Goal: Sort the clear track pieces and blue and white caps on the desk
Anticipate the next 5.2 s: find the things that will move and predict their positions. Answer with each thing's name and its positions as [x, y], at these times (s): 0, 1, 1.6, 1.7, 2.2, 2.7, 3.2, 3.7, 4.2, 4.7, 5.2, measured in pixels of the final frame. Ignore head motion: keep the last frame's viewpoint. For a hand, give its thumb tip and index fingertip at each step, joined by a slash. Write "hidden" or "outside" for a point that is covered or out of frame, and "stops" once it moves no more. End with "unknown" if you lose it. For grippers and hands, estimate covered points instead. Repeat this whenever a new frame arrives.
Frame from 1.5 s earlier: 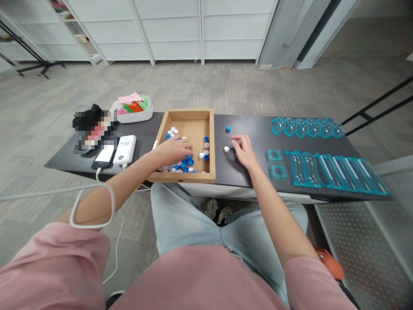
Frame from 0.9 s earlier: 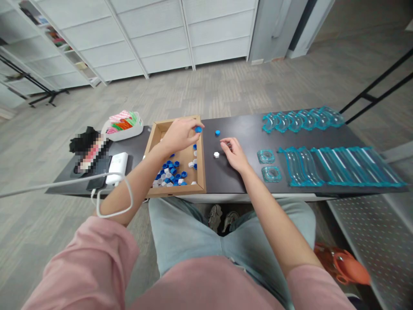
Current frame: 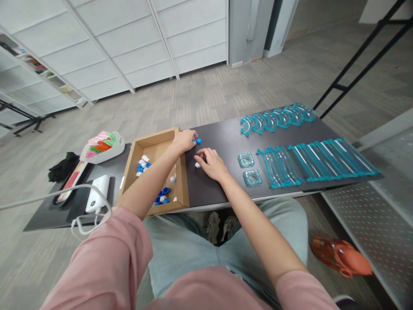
white cap: [172, 179] [172, 179] [172, 179] [172, 179] [174, 178] [186, 168] [205, 172] stops
blue cap: hidden hidden hidden hidden hidden hidden hidden hidden [160, 165] [193, 140] [199, 143]
left hand: [194, 143]/[197, 139] [198, 144]/[198, 138] [188, 132]/[187, 126] [176, 137]/[175, 133] [175, 178]/[176, 177] [190, 170]/[192, 165] [205, 174]/[208, 169] [161, 178]/[161, 176] [164, 168]/[162, 161] [195, 144]/[195, 140] [198, 145]/[199, 137]
right hand: [194, 157]/[192, 156] [195, 157]/[193, 155] [195, 157]/[195, 156] [195, 157]/[197, 155] [200, 150]/[203, 151] [205, 146]/[206, 148] [209, 144]/[209, 146] [205, 147]/[207, 148] [203, 149]/[206, 149] [202, 149]/[204, 151] [200, 150]/[202, 153]

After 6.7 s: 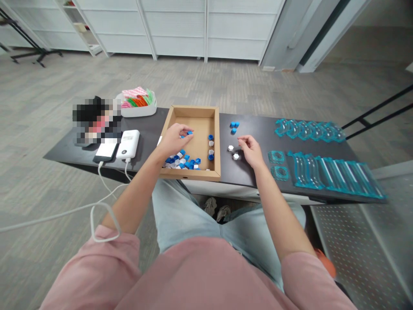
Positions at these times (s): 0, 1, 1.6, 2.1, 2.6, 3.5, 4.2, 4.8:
blue cap: [190, 133] [240, 135] [241, 133] [237, 131] [237, 130] hidden hidden hidden
left hand: [191, 136]/[192, 133] [246, 131]/[242, 129] [228, 130]/[231, 130] [225, 123]/[227, 119] [159, 128]/[159, 124] [166, 134]/[163, 135] [159, 134]/[161, 134] [158, 135]/[160, 132]
right hand: [236, 140]/[238, 141] [237, 136]/[237, 131] [238, 134]/[237, 130] [238, 135]/[236, 128] [237, 134]/[234, 129] [230, 137]/[228, 131] [231, 136]/[231, 128] [233, 132]/[231, 128]

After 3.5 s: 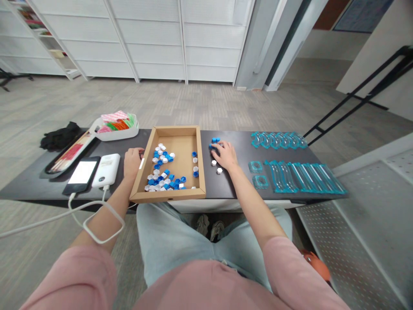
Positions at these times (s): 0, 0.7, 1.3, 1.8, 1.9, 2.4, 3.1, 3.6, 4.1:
left hand: [149, 155]/[146, 156] [142, 156]/[144, 155] stops
right hand: [213, 151]/[211, 146] [214, 151]/[213, 143] [215, 147]/[213, 143] [217, 148]/[216, 143] [217, 148]/[215, 144] [215, 149]/[213, 141] [218, 148]/[217, 143] [218, 146]/[218, 139] [191, 157]/[188, 157]

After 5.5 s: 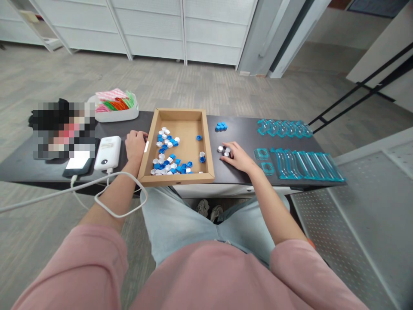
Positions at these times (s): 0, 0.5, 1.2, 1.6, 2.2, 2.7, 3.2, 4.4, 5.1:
blue cap: [199, 138] [199, 138] hidden hidden [223, 125] [223, 131] [221, 131] hidden [220, 131]
white cap: [202, 154] [202, 154] [202, 154] [202, 154] [202, 154] [202, 154] [202, 154] [198, 143] [230, 153]
right hand: [219, 158]/[219, 146] [220, 144]/[219, 140] [195, 136]/[192, 137] [197, 142]/[196, 143] [222, 122]/[219, 122] [222, 134]/[223, 132] [222, 133]/[223, 132] [200, 144]/[193, 143] [230, 158]/[230, 151]

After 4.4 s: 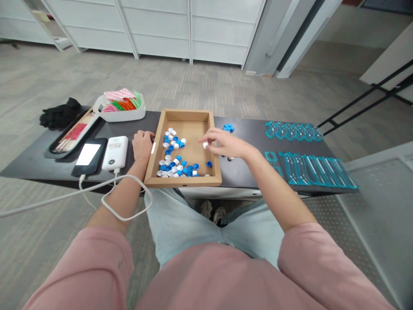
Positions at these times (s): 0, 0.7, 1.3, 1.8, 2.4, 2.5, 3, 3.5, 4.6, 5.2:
white cap: [205, 146] [237, 156] hidden hidden hidden hidden [230, 157] stops
blue cap: [209, 164] [209, 164] [209, 164] [209, 158] [208, 151] [220, 139] [233, 134] [232, 132] hidden hidden
blue cap: hidden hidden hidden hidden hidden hidden hidden hidden [220, 136] [238, 133]
right hand: [207, 146]/[200, 145] [236, 160]/[237, 153] [221, 158]/[220, 154] [209, 162]/[206, 158] [206, 154]/[202, 156] [217, 143]/[214, 143] [233, 138]/[235, 132] [232, 136]/[235, 132] [218, 139]/[214, 138] [237, 136]/[238, 132]

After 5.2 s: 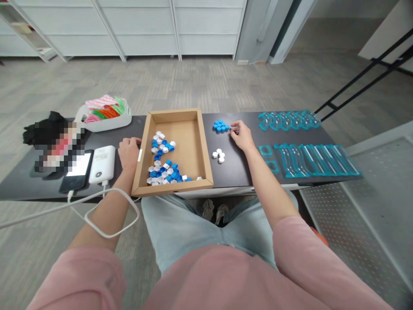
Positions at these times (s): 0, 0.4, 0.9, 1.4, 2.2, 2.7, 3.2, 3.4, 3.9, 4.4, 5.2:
white cap: [172, 144] [172, 144] [170, 142] [217, 136] [223, 153] [223, 153] [224, 151] [225, 150] [224, 153] hidden hidden
white cap: [185, 177] [185, 177] [185, 177] [185, 177] [185, 177] [185, 177] [185, 177] [185, 177] [185, 177] [185, 177] [208, 145]
right hand: [229, 132]/[230, 128] [226, 132]/[225, 129] [176, 147]/[171, 146] [214, 137]/[215, 136] [217, 159]/[214, 149] [220, 158]/[219, 154] [220, 154]/[218, 152] [219, 157]/[219, 145] [218, 161]/[216, 147] [188, 171]/[184, 169] [206, 150]/[204, 144]

